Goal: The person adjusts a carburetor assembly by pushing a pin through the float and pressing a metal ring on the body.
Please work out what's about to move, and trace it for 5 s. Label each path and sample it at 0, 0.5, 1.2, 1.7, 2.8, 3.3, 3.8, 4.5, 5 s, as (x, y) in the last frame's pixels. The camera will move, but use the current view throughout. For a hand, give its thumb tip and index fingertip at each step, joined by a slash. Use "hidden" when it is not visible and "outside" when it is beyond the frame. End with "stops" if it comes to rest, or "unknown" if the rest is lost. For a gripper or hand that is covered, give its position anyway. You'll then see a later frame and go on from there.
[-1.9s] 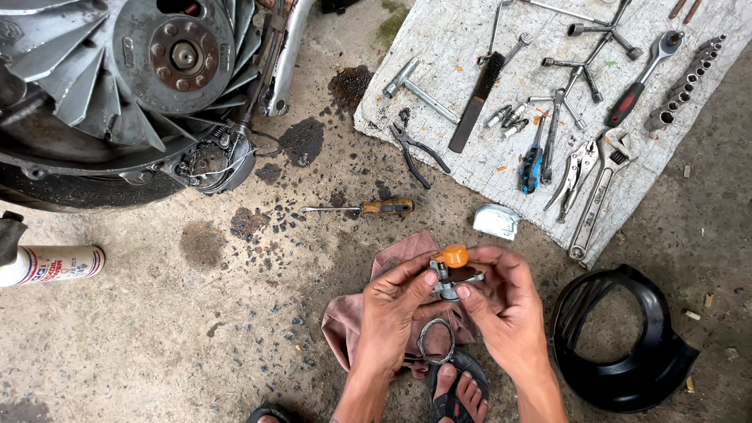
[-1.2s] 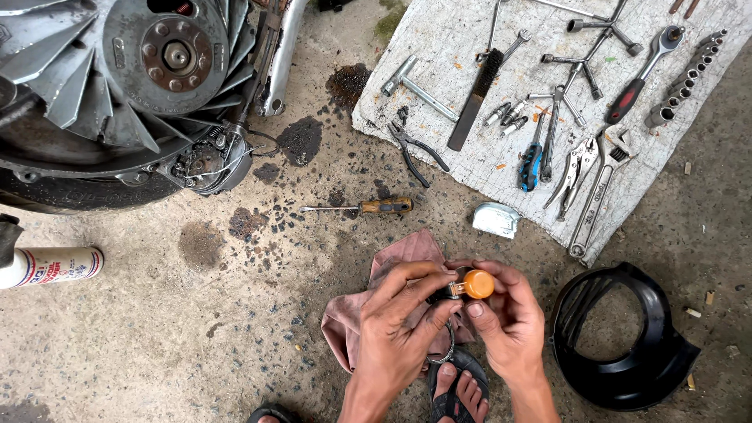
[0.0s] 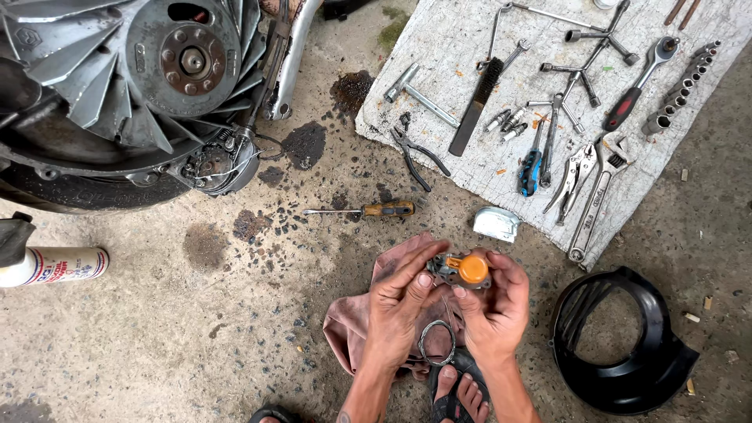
carburetor cover with orange float: (462, 271) (476, 269) (473, 265) (480, 267) (483, 274) (482, 278) (460, 277) (477, 271) (469, 279)
left hand: (432, 277)/(439, 250) (439, 286)/(442, 256) (455, 290)/(446, 270) (454, 294)/(448, 276) (468, 301)/(468, 280) (472, 308)/(471, 285) (442, 297)/(444, 279) (458, 292)/(452, 252) (466, 299)/(462, 257)
right hand: (456, 291)/(490, 260) (475, 293)/(507, 257) (478, 291)/(493, 256) (484, 294)/(492, 254) (495, 292)/(481, 263) (495, 300)/(479, 262) (465, 296)/(473, 263) (475, 292)/(499, 261) (472, 301)/(502, 272)

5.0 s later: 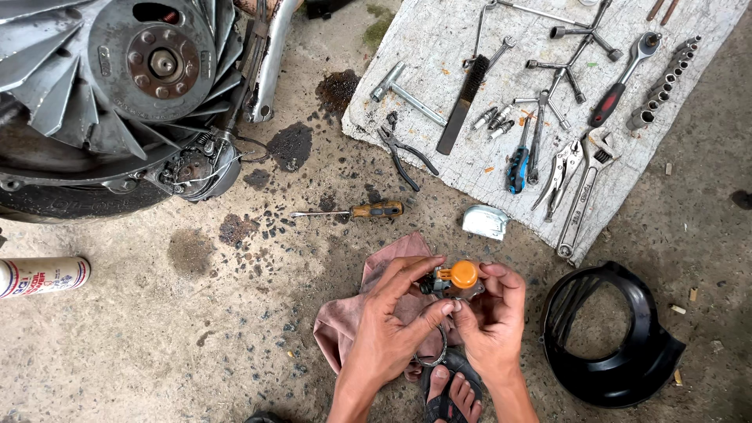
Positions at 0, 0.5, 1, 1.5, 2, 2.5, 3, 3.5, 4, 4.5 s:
carburetor cover with orange float: (455, 281) (443, 276) (453, 280) (436, 275) (422, 269) (443, 280) (444, 286) (445, 286) (447, 282) (433, 268)
left hand: (450, 303)/(446, 260) (436, 293)/(431, 262) (443, 298)/(444, 271) (426, 283)/(421, 271) (405, 269)/(406, 277) (433, 291)/(420, 271) (430, 301)/(425, 274) (433, 303)/(428, 276) (439, 294)/(433, 271) (410, 285)/(409, 262)
right hand: (459, 303)/(488, 272) (444, 299)/(466, 261) (452, 301)/(477, 259) (453, 303)/(475, 258) (444, 304)/(456, 259) (469, 294)/(464, 262) (465, 301)/(469, 282) (460, 305)/(463, 266) (443, 306)/(449, 275) (430, 299)/(427, 275)

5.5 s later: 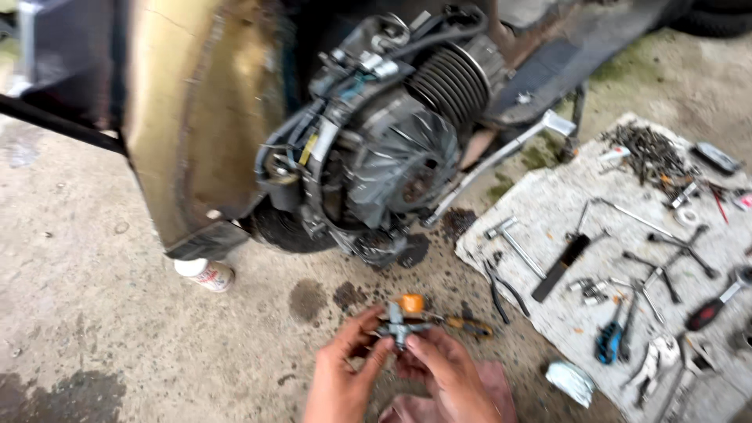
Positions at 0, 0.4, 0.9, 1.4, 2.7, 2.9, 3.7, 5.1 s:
carburetor cover with orange float: (402, 321) (434, 328) (460, 356) (476, 356) (454, 398) (455, 398) (459, 401) (433, 381)
pink rag: (441, 405) (441, 405) (441, 405) (441, 405) (441, 405) (441, 405) (441, 405) outside
left hand: (392, 341)/(386, 309) (409, 336)/(409, 323) (430, 346)/(442, 328) (457, 366)/(471, 343) (440, 404)/(444, 405) (441, 407)/(442, 405) (447, 406)/(454, 405) (422, 384)/(433, 378)
right hand: (410, 340)/(401, 336) (435, 350)/(442, 326) (451, 376)/(465, 346) (469, 377)/(484, 349) outside outside outside outside/(472, 420)

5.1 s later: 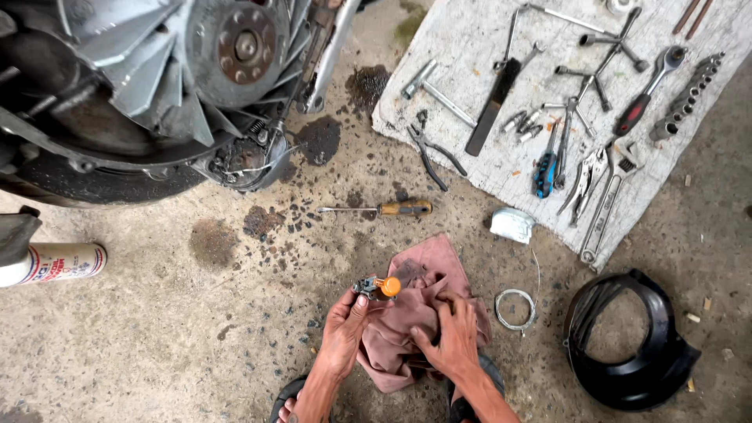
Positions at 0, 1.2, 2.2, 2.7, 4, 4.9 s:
carburetor cover with orange float: (376, 288) (408, 278) (394, 293) (383, 282) (388, 293) (395, 294)
left hand: (365, 297)/(377, 284) (389, 292)/(393, 260) (378, 289)/(378, 302) (365, 281)/(372, 287) (367, 294)/(390, 282) (376, 300)/(394, 275)
right hand: (414, 327)/(427, 299) (435, 300)/(437, 269) (421, 314)/(438, 272) (416, 323)/(421, 294) (414, 328)/(411, 295) (414, 316)/(422, 303)

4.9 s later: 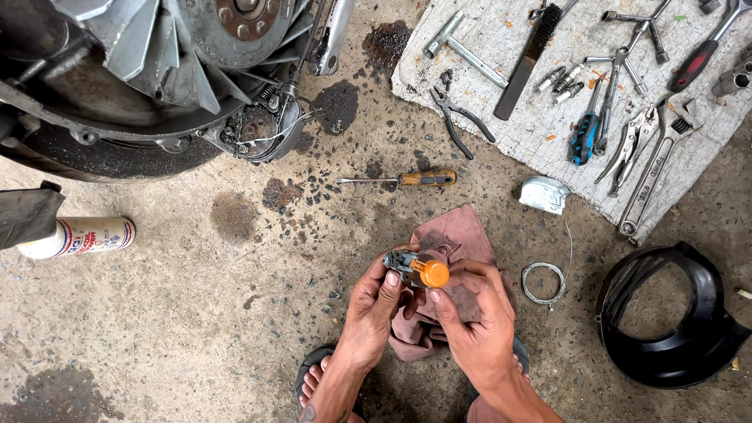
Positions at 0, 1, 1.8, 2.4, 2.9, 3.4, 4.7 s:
carburetor cover with orange float: (417, 268) (418, 274) (417, 287) (425, 301) (429, 303) (433, 317) (445, 293)
left hand: (397, 274)/(416, 249) (399, 278)/(424, 255) (415, 292)/(416, 245) (417, 302)/(429, 265) (417, 302)/(426, 255) (420, 323)/(419, 254) (423, 304)/(440, 270)
right hand: (437, 291)/(446, 278) (437, 300)/(445, 289) (433, 312)/(444, 301) (442, 302)/(441, 278) (446, 300)/(434, 283) (442, 298)/(430, 281) (461, 280)/(454, 266)

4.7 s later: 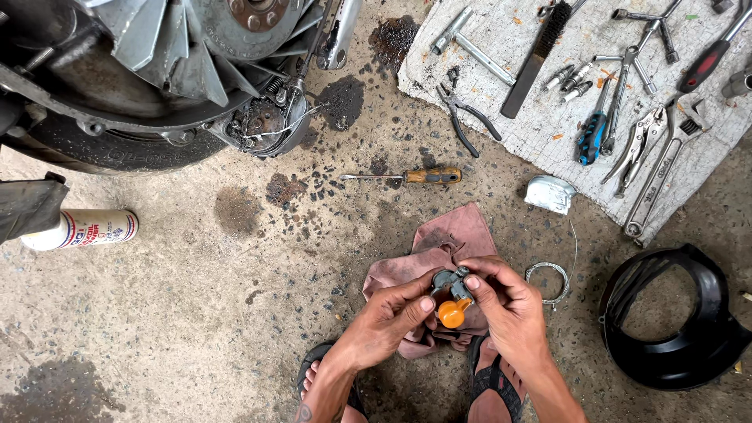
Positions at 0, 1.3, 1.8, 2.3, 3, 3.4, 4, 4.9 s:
carburetor cover with orange float: (452, 294) (433, 288) (436, 287) (442, 294) (444, 295) (445, 296) (447, 296) (440, 297)
left hand: (431, 305)/(447, 271) (411, 283)/(424, 271) (408, 283)/(426, 269) (427, 311)/(434, 271) (430, 313)/(433, 275) (430, 316)/(435, 275) (428, 312)/(435, 275) (416, 295)/(430, 276)
right hand: (469, 281)/(461, 267) (456, 296)/(455, 268) (457, 296)/(453, 272) (466, 301)/(464, 276) (472, 304)/(467, 277) stops

